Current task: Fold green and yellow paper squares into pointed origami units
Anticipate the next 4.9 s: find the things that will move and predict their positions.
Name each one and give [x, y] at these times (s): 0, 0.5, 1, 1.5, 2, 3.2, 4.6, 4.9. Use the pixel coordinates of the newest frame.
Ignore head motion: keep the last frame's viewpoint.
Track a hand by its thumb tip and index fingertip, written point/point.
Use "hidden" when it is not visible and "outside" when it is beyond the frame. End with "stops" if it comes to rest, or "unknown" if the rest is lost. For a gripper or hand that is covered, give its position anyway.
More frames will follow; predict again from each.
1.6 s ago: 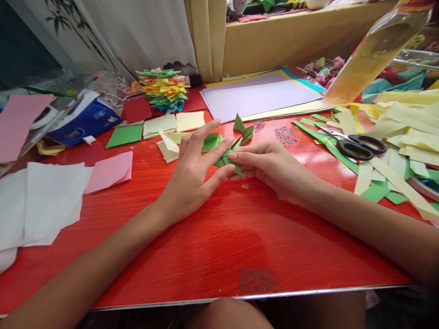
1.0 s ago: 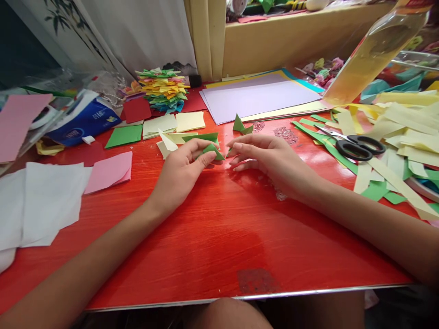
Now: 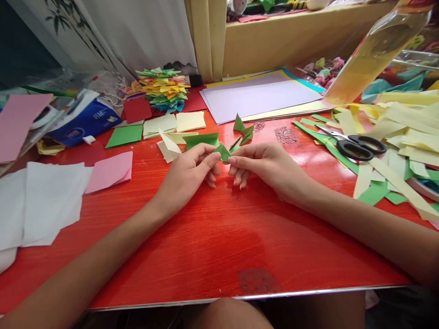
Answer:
green folded origami unit: [222, 154] [219, 170] [227, 151] [222, 155] stops
pale yellow origami paper: [168, 146] [168, 146] [168, 146] [171, 131] [225, 154] [237, 173] stops
left hand: [220, 155]/[223, 160] [224, 162]/[217, 177] [172, 134]/[191, 125] [172, 126]/[173, 129] [207, 143]/[207, 148] [215, 178]/[226, 169] [225, 165]/[227, 151] [226, 166]/[227, 159]
right hand: [227, 160]/[229, 171] [221, 178]/[227, 192] [229, 156]/[240, 172] [238, 136]/[229, 164] [240, 149]/[224, 156] [238, 148]/[226, 157] [233, 161]/[226, 143] [233, 158]/[226, 140]

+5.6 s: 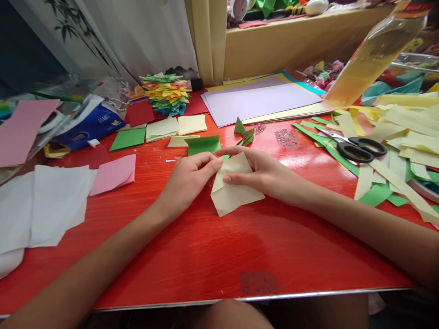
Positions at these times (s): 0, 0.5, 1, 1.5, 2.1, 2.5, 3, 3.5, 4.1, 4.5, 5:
pale yellow origami paper: [235, 185] [232, 179] [230, 179] [231, 179] [233, 183] [230, 183] [230, 183] [229, 186] [233, 189] [234, 194] [232, 195]
left hand: [224, 160]/[222, 175] [224, 162]/[225, 166] [219, 154]/[221, 161] [219, 158]/[221, 163] [221, 161]/[223, 167] [222, 159]/[223, 166] [223, 160]/[224, 166] [224, 162]/[223, 167] [226, 164]/[225, 171] [230, 170]/[226, 174] [230, 164]/[222, 174]
right hand: [227, 174]/[218, 153] [232, 165]/[218, 149] [233, 160]/[219, 155] [235, 153]/[219, 156] [232, 163]/[219, 157] [231, 163]/[222, 176] [232, 155]/[225, 172] [228, 161]/[236, 183] [227, 163]/[235, 183] [226, 164]/[238, 183] [224, 168]/[241, 183]

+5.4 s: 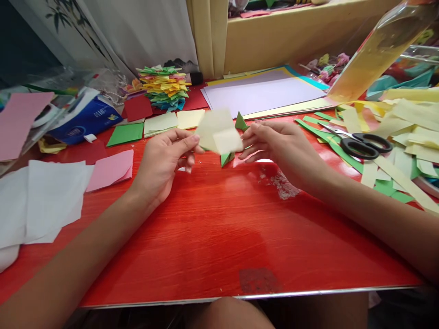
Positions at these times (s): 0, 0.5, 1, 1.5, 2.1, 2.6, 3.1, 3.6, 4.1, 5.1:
pale yellow origami paper: [219, 133] [230, 141] [230, 146] [222, 166] [217, 161] [228, 170] [230, 171] [230, 173] [230, 174] [223, 190]
left hand: [203, 139]/[200, 143] [220, 153]/[213, 131] [223, 158]/[223, 155] [221, 155]/[222, 147] [214, 149]/[209, 149] [216, 170]/[228, 160] [213, 175]/[232, 163] [219, 170]/[235, 163] [223, 169]/[236, 160] [230, 163]/[226, 174]
right hand: [248, 126]/[242, 144] [232, 152]/[232, 164] [235, 149]/[226, 155] [225, 167]/[228, 173] [233, 152]/[228, 157] [235, 146]/[236, 161] [236, 146]/[239, 162] [233, 153]/[226, 160] [234, 154]/[226, 162] [229, 177]/[211, 158]

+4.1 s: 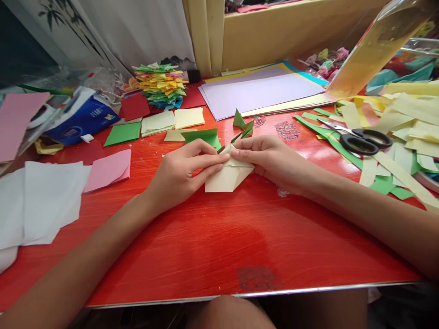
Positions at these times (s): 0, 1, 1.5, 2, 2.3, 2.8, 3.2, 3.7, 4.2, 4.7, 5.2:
pale yellow origami paper: [228, 172] [221, 189] [225, 166] [225, 155] [218, 157] [221, 151] [226, 161] [227, 167] [225, 166] [226, 171] [227, 173]
left hand: [221, 167]/[234, 158] [228, 161]/[224, 172] [215, 155]/[219, 151] [216, 150]/[216, 133] [212, 147]/[211, 131] [217, 152]/[223, 145] [214, 152]/[222, 139] [219, 150]/[221, 152] [219, 154]/[222, 149] [220, 154]/[217, 159] [222, 157]/[222, 158]
right hand: [232, 152]/[223, 160] [227, 175]/[209, 157] [231, 158]/[219, 142] [233, 146]/[231, 157] [226, 158]/[228, 168] [230, 149]/[229, 159] [235, 147]/[227, 143] [236, 146]/[226, 150] [232, 142]/[228, 156] [229, 153]/[224, 165] [228, 154]/[225, 166]

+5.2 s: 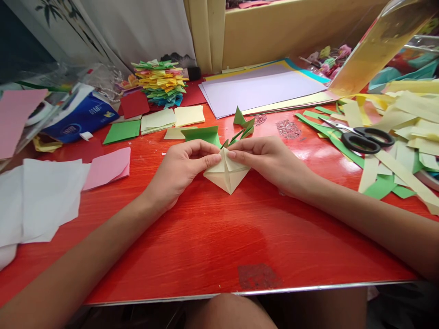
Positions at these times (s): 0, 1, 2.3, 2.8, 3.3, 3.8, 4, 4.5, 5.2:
pale yellow origami paper: [227, 171] [235, 158] [223, 150] [220, 167] [215, 162] [222, 155] [223, 150] stops
left hand: [223, 155]/[222, 156] [224, 154]/[226, 151] [213, 147]/[217, 136] [219, 154]/[233, 136] [214, 150]/[223, 145] [221, 156]/[221, 160] [218, 154]/[221, 146] [213, 152]/[222, 146] [222, 154]/[223, 152]
right hand: [229, 152]/[225, 164] [237, 138]/[235, 154] [240, 144]/[231, 154] [225, 162]/[229, 171] [224, 157]/[225, 166] [227, 153]/[226, 163] [229, 150]/[228, 152] [234, 146]/[229, 144] [233, 150]/[227, 150]

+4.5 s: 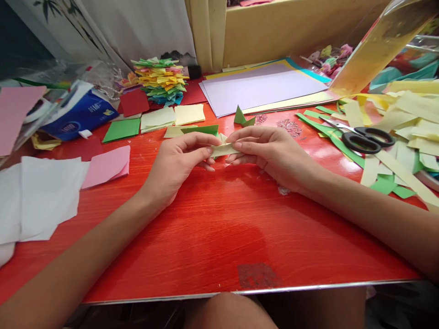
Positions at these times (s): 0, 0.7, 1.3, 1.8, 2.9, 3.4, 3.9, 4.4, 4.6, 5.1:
pale yellow origami paper: [224, 149] [225, 151] [224, 152] [226, 151] [227, 152] [215, 150] [218, 150] [219, 148] [220, 146] [215, 169]
left hand: [213, 151]/[222, 145] [222, 152]/[224, 151] [223, 159]/[220, 147] [224, 158]/[228, 158] [231, 164]/[243, 140] [223, 152]/[229, 144] [225, 150]/[227, 155] [219, 146]/[228, 153] [215, 143]/[224, 141] [218, 152]/[217, 171]
right hand: [235, 145]/[230, 143] [233, 149]/[227, 149] [234, 150]/[224, 133] [233, 144]/[233, 149] [231, 150]/[235, 166] [232, 143]/[228, 155] [224, 159]/[227, 174] [226, 151]/[232, 168] [228, 151]/[236, 169] [226, 168]/[230, 181]

